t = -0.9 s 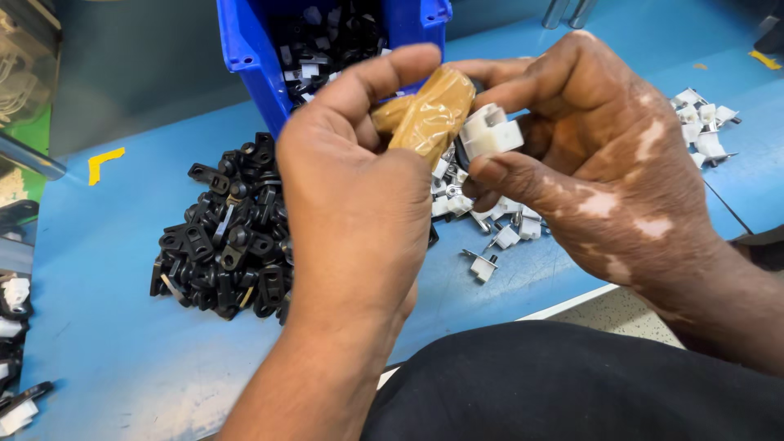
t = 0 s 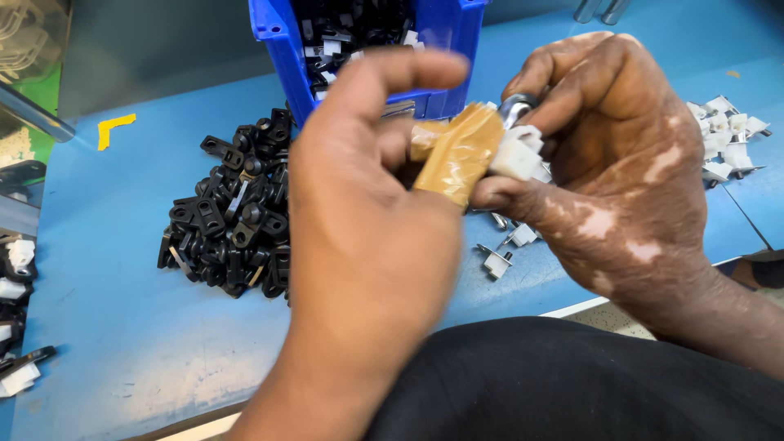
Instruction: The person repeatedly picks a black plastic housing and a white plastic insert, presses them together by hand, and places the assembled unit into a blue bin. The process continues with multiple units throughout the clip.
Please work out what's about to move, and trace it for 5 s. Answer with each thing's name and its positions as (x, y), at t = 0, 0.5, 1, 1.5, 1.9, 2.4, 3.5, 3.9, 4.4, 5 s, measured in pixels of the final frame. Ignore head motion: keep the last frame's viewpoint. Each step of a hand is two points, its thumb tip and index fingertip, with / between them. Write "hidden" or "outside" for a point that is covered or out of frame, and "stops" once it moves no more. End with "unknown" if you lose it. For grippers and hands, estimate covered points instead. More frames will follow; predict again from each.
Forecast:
white plastic insert: (519, 153) (484, 44) hidden hidden hidden hidden hidden hidden hidden hidden
white plastic insert: (495, 263) (495, 263) (505, 261) (442, 237) (458, 227) (478, 146) (506, 108) hidden hidden hidden
black plastic housing: hidden hidden hidden (396, 234) (396, 233) (446, 168) (482, 138) (495, 114) (489, 74) (520, 72)
left hand: (477, 139)/(475, 24) (400, 213)/(388, 204) (433, 229)/(427, 211) (384, 230)/(390, 200) (381, 238)/(392, 193) (414, 183)/(445, 170) (442, 148)/(459, 34) (453, 138)/(408, 69) (453, 112)/(418, 60) (461, 127)/(463, 18)
right hand: (496, 197)/(552, 118) (501, 147)/(503, 62) (502, 272)/(499, 257) (460, 264)/(451, 236) (451, 250)/(449, 222) (490, 164)/(486, 130) (528, 138)/(553, 74) (534, 99)/(557, 41) (515, 57)/(517, 37) (486, 178)/(563, 80)

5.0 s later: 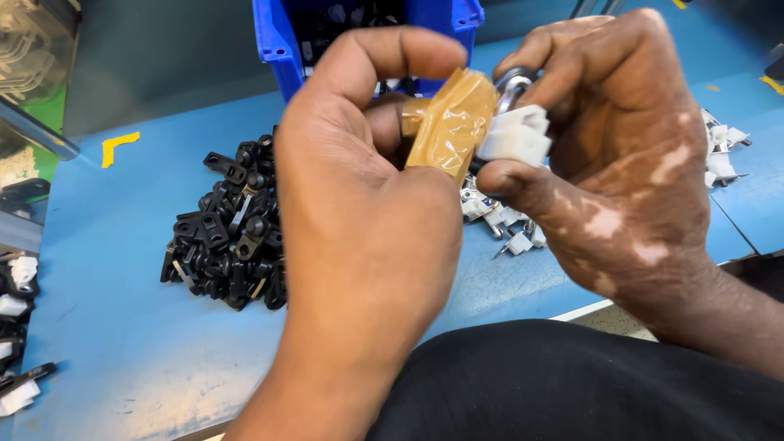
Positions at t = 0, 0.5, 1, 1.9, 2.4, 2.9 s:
white plastic insert: hidden hidden hidden (486, 147) (504, 98) (509, 104)
black plastic housing: hidden hidden hidden (452, 151) (500, 143) (487, 156)
left hand: (458, 135)/(458, 33) (428, 225)/(432, 202) (421, 210)/(415, 194) (428, 168)/(456, 169) (486, 149)/(474, 88) (462, 119)/(472, 97)
right hand: (482, 183)/(552, 91) (516, 298)/(505, 264) (484, 215)/(481, 194) (499, 172)/(496, 130) (508, 113)/(501, 80) (511, 130)/(510, 86)

